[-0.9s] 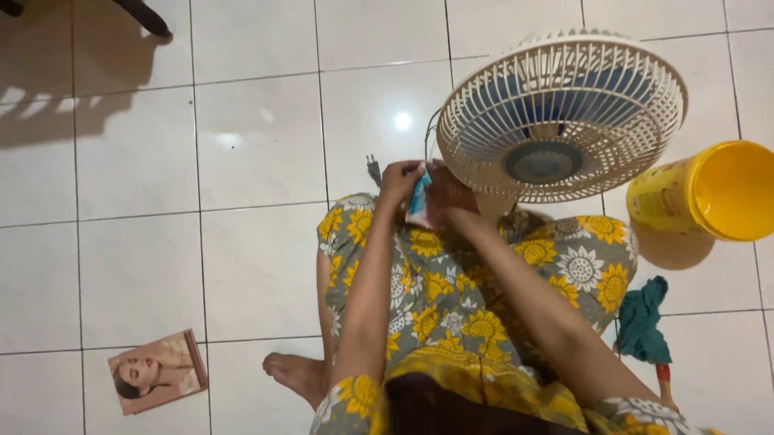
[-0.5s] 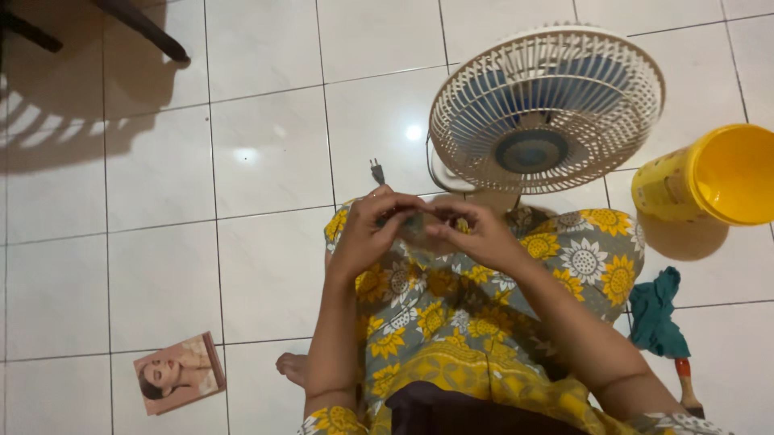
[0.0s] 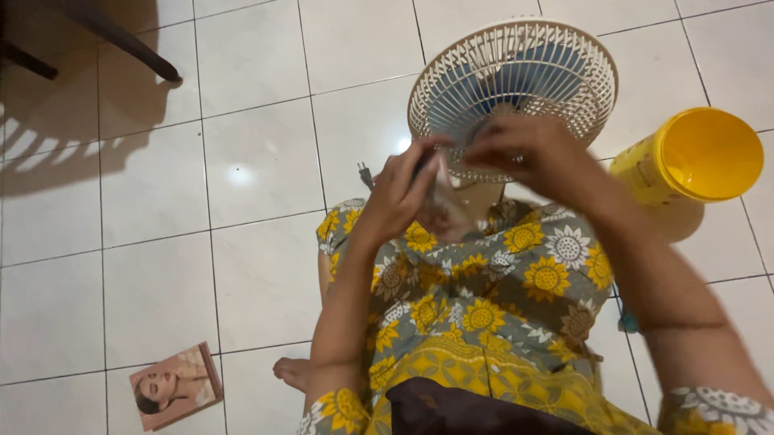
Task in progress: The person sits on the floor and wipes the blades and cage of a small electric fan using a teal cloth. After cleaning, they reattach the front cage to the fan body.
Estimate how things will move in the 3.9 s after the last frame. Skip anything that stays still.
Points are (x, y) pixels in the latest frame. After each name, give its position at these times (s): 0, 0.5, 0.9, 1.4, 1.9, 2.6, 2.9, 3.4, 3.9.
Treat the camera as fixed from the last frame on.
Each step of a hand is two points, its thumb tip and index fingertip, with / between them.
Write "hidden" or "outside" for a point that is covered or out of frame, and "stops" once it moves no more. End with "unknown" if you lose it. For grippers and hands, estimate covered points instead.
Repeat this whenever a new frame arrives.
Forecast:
pink and teal plastic packet: (440, 199) (413, 116) (412, 110) (412, 107) (402, 90) (422, 115) (418, 113) hidden hidden
left hand: (433, 158)/(448, 144) (443, 38)/(440, 31) (447, 45)/(443, 36) (447, 48)/(444, 47) (450, 58)/(450, 53) (421, 80)/(411, 74) (409, 91)/(405, 68) (406, 89)/(418, 73) (407, 87)/(425, 79)
right hand: (477, 163)/(464, 158) (460, 21)/(462, 19) (472, 22)/(463, 22) (470, 37)/(459, 33) (477, 41)/(465, 42) (476, 61)/(464, 54) (475, 45)/(466, 40) (480, 42)/(459, 36) (480, 35)/(457, 29)

